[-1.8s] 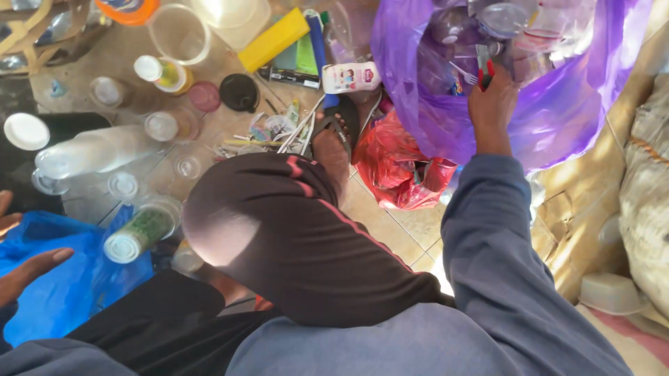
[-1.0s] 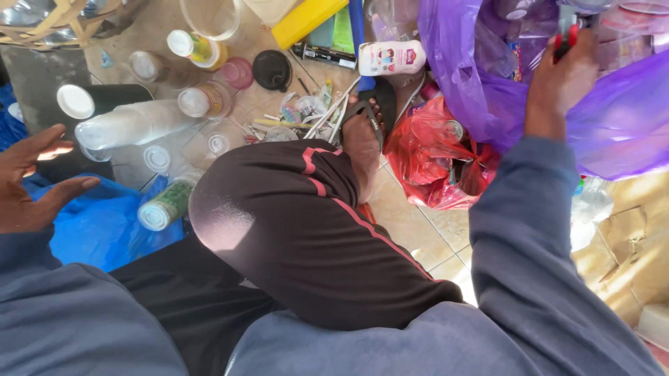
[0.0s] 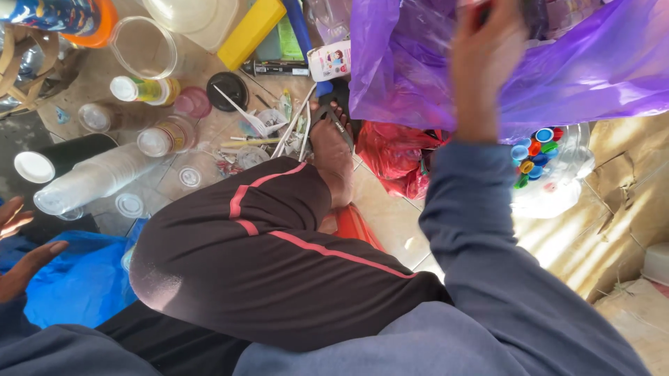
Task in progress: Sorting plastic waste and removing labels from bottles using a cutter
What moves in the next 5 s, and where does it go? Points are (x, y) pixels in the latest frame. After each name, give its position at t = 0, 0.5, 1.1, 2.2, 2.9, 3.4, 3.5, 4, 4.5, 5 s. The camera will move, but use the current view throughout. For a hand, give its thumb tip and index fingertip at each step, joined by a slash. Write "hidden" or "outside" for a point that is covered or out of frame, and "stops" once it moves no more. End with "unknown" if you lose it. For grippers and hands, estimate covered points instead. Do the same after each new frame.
red utility cutter: (479, 13) (478, 26) (273, 67) outside (303, 151) (29, 336) (52, 314) (98, 259) (76, 261) (92, 229)
clear plastic bottle: hidden hidden hidden hidden (225, 99) (36, 306) (55, 300) (18, 288) outside (31, 239)
small blue tube with colorful lettering: hidden hidden (252, 70) (255, 46) stops
left hand: (58, 250)/(20, 198) (56, 252)/(8, 206) (60, 246)/outside (59, 251)/(2, 205) (55, 260)/(11, 260) outside outside outside outside (30, 228)/outside
right hand: (466, 9)/(481, 7) (473, 32)/(487, 35) (282, 77)/(275, 60) outside (255, 117)/(271, 132) (24, 326)/outside (53, 311)/(18, 323) (115, 297)/(102, 273) (82, 288)/(71, 273) (108, 261)/(86, 237)

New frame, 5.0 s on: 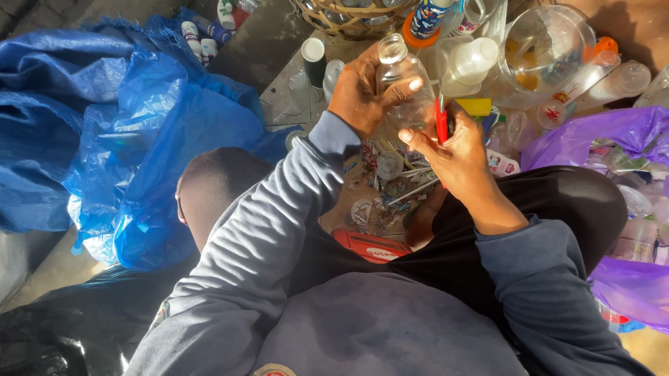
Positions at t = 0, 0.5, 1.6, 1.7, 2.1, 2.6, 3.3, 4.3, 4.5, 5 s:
red utility cutter: (442, 122) (412, 134) (414, 139) (413, 139) (404, 159) (464, 147) (405, 182) stops
clear plastic bottle: (405, 92) (373, 77) (376, 74) (382, 79) (395, 81) (400, 144) (394, 165) (398, 169) (397, 168) (390, 167)
left hand: (416, 89)/(408, 49) (404, 59)/(393, 61) (404, 63)/(404, 64) (411, 69)/(407, 69) (417, 85)/(424, 72) (418, 125)/(395, 118) (391, 154)/(371, 147) (394, 159)/(382, 144) (395, 158)/(381, 143) (368, 132)/(383, 141)
right hand: (409, 139)/(423, 120) (420, 160)/(421, 120) (412, 158)/(425, 135) (412, 156)/(425, 134) (409, 169)/(411, 160) (463, 159)/(476, 158) (411, 190)/(415, 186) (409, 195)/(414, 193) stops

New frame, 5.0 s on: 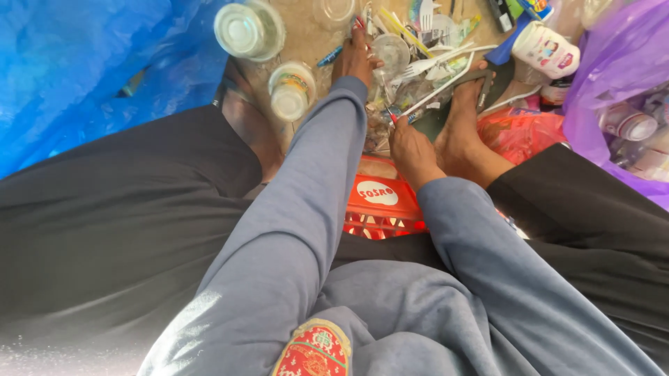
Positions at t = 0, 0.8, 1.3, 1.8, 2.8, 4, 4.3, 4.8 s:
red utility cutter: (393, 117) (390, 118) (404, 130) (408, 112) (387, 108) (402, 124) (464, 89) (507, 82)
clear plastic bottle: (376, 89) (378, 90) (372, 81) (378, 94) (377, 92) (371, 92) (411, 86) (444, 94)
left hand: (352, 32)/(370, 46) (363, 59)/(365, 48) (360, 57)/(356, 53) (373, 78)/(361, 49) (361, 76)/(371, 57) (352, 75)/(360, 64) (395, 74)/(386, 56) (429, 78)/(431, 72)
right hand: (394, 134)/(401, 129) (391, 133)/(397, 128) (404, 139)/(414, 137) (410, 121)/(419, 124) (394, 123)/(399, 123) (408, 138)/(414, 143) (428, 112)/(450, 97) (463, 108)/(492, 93)

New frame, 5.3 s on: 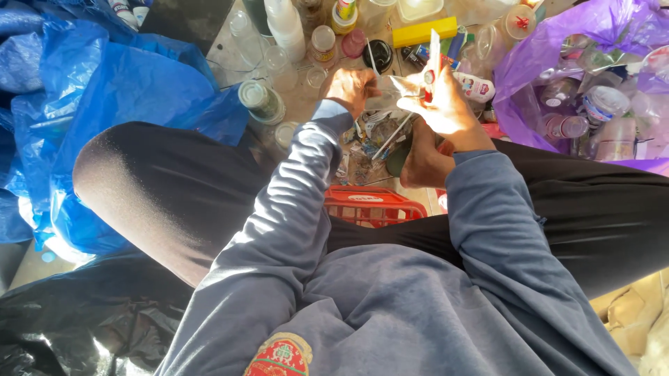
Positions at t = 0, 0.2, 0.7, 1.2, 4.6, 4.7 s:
red utility cutter: (432, 71) (426, 71) (450, 61) (430, 72) hidden (611, 169)
clear plastic bottle: (391, 92) (397, 96) (394, 81) (372, 75) hidden hidden
left hand: (376, 89)/(378, 89) (379, 92)/(380, 100) (371, 98)/(369, 72) (355, 75)/(348, 65) (371, 120)/(369, 124) (380, 122)/(381, 125)
right hand: (406, 103)/(430, 49) (411, 103)/(424, 69) (418, 83)/(435, 68) (406, 98)/(419, 78) unknown

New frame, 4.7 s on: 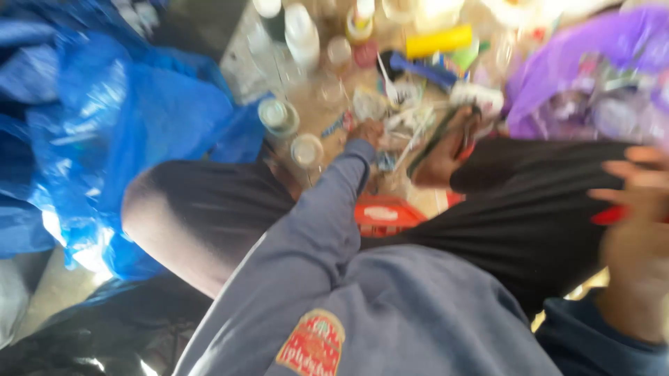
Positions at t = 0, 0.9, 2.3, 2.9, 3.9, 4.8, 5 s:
red utility cutter: (610, 215) outside outside outside outside (574, 181) (558, 173)
left hand: (378, 129)/(380, 132) (310, 108)/(301, 64) (295, 71)/(286, 46) (295, 67)/(288, 46) (292, 108)/(286, 48) (290, 128)/(307, 90) (296, 140)/(306, 103)
right hand: (582, 172)/(599, 162) outside outside outside outside (558, 187)/(576, 176) (544, 184)/(570, 167)

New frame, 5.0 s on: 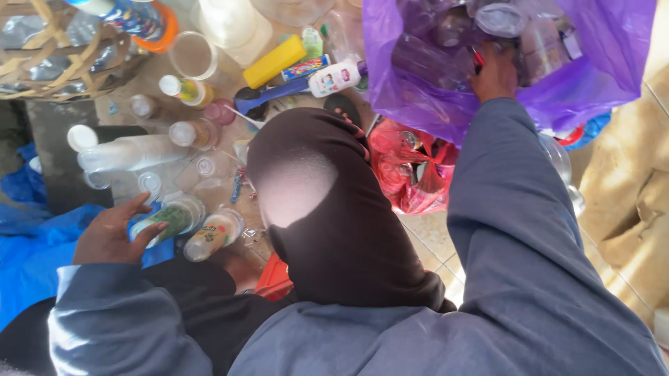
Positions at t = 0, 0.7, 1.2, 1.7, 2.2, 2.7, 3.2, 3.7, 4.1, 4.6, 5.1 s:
red utility cutter: (477, 57) (549, 115) (34, 222) (59, 221) (36, 249) (59, 264) (42, 256) (109, 226) (84, 246) (79, 245) (86, 241)
clear plastic cup with red printed lid: hidden (487, 101) outside (49, 228) (80, 221) (39, 218) (34, 221) (27, 234) (36, 256) (37, 260) (57, 245)
left hand: (162, 230)/(147, 194) (183, 231)/(138, 193) (31, 283)/outside (64, 237)/outside (84, 224)/(6, 211) (19, 206)/outside (54, 224)/outside (74, 260)/outside (85, 287)/(60, 247) (90, 293)/(37, 238) (137, 263)/outside
right hand: (473, 78)/(483, 43) (540, 129)/(509, 90) (38, 251)/outside (85, 227)/(12, 205) (66, 251)/(12, 246) (69, 279)/(37, 258) (71, 248)/(34, 252) (109, 247)/(51, 223) (98, 280)/(62, 268) (96, 291)/(82, 276) (96, 282)/(79, 267)

